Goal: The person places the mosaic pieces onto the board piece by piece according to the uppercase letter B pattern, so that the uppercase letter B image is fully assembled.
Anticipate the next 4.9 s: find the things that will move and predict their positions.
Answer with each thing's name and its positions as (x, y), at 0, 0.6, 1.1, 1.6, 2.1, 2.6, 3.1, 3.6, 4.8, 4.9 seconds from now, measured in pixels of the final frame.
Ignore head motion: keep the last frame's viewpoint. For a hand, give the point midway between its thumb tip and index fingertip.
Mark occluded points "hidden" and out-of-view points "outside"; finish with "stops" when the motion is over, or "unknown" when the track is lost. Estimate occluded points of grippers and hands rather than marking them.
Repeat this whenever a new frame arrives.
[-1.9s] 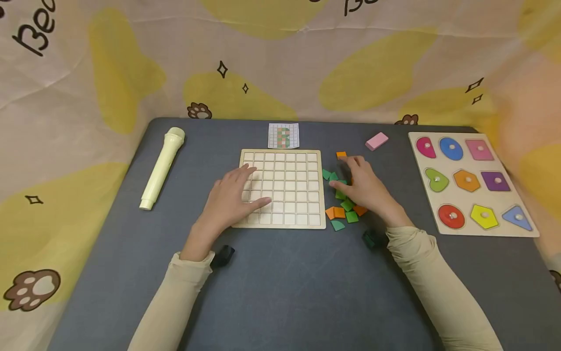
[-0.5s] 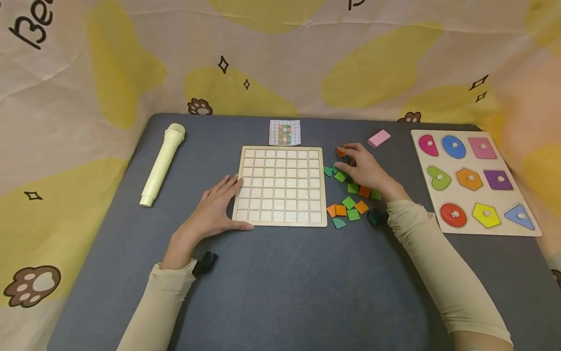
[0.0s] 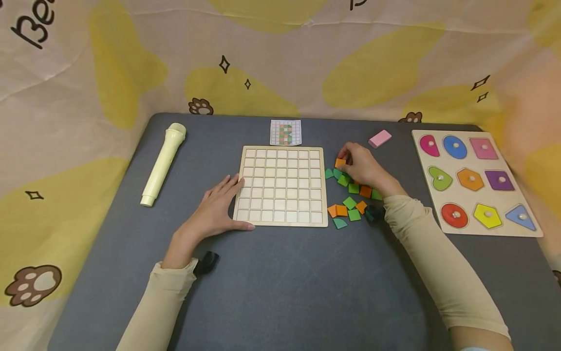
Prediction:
orange square tile: (340, 163) (303, 165) (280, 164) (272, 162) stops
green square tile: (354, 188) (354, 188) (354, 188) (354, 188) (354, 188) (354, 188) (354, 188) (354, 188) (343, 167) (338, 166)
right hand: (336, 163) (297, 161) (276, 161) (269, 158) (269, 161) (294, 170) (331, 176) (350, 181) (335, 170) (329, 166)

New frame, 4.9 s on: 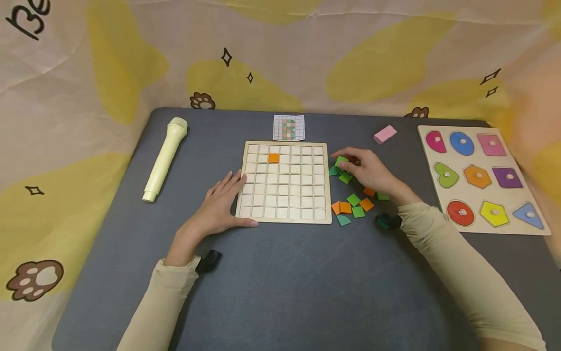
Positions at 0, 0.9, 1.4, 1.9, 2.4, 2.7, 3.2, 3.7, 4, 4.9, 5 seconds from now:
green square tile: (342, 162) (294, 162) (284, 158) stops
teal quarter-circle tile: (341, 170) (341, 170) (341, 170) (341, 170) (341, 170) (341, 170) (338, 167) (338, 165) (326, 166) (300, 158) (299, 158)
right hand: (333, 162) (292, 159) (282, 154) (288, 160) (327, 171) (340, 173) (338, 170) (331, 167) (323, 168) (299, 158) (297, 157)

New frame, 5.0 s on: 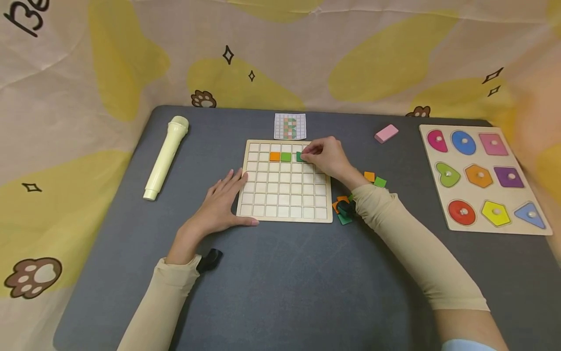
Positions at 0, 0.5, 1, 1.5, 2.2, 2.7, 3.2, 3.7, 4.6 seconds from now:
green square tile: (347, 177) (347, 177) (347, 177) (347, 177) (347, 177) (348, 178) (332, 167) (292, 166) (276, 167)
right hand: (298, 155) (294, 156) (294, 158) (315, 168) (346, 182) (346, 179) (325, 164) (288, 165) (273, 163)

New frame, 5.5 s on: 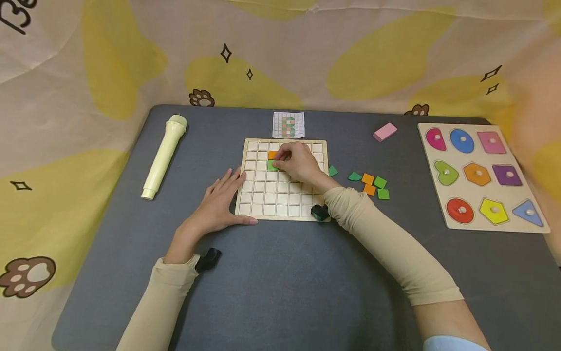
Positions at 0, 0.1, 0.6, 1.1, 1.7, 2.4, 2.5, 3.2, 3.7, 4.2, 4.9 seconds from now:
orange square tile: (368, 178) (368, 178) (368, 178) (368, 178) (368, 178) (346, 165) (340, 166) (310, 167) (299, 164) stops
right hand: (270, 163) (270, 164) (281, 166) (327, 164) (364, 178) (343, 164) (337, 164) (310, 164) (299, 162) (294, 164) (317, 169)

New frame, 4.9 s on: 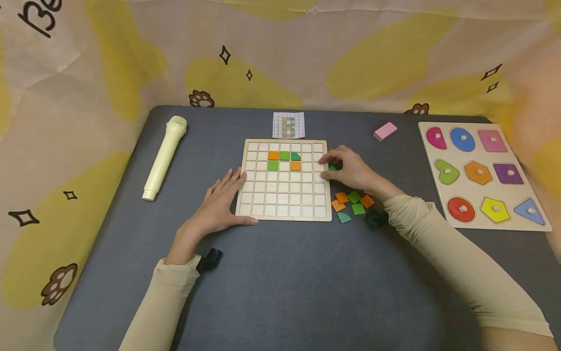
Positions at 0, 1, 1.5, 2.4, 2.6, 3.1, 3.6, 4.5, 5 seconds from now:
orange square tile: (342, 198) (342, 198) (341, 191) (334, 181) (322, 178) (289, 174) (273, 175) stops
right hand: (317, 170) (340, 190) (339, 190) (333, 184) (320, 179) (287, 173) (270, 173) (303, 177) (343, 187)

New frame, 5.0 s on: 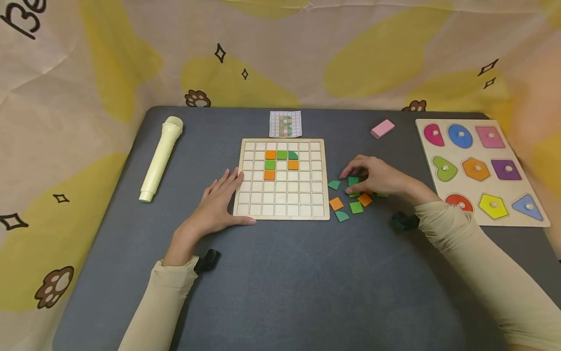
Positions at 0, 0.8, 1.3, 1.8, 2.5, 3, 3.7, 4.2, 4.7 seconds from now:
green square tile: (354, 194) (353, 190) (338, 172) (314, 173) (288, 169) (281, 175) stops
right hand: (340, 185) (349, 192) (334, 174) (314, 170) (287, 168) (279, 173) (298, 178) (334, 178) (346, 180)

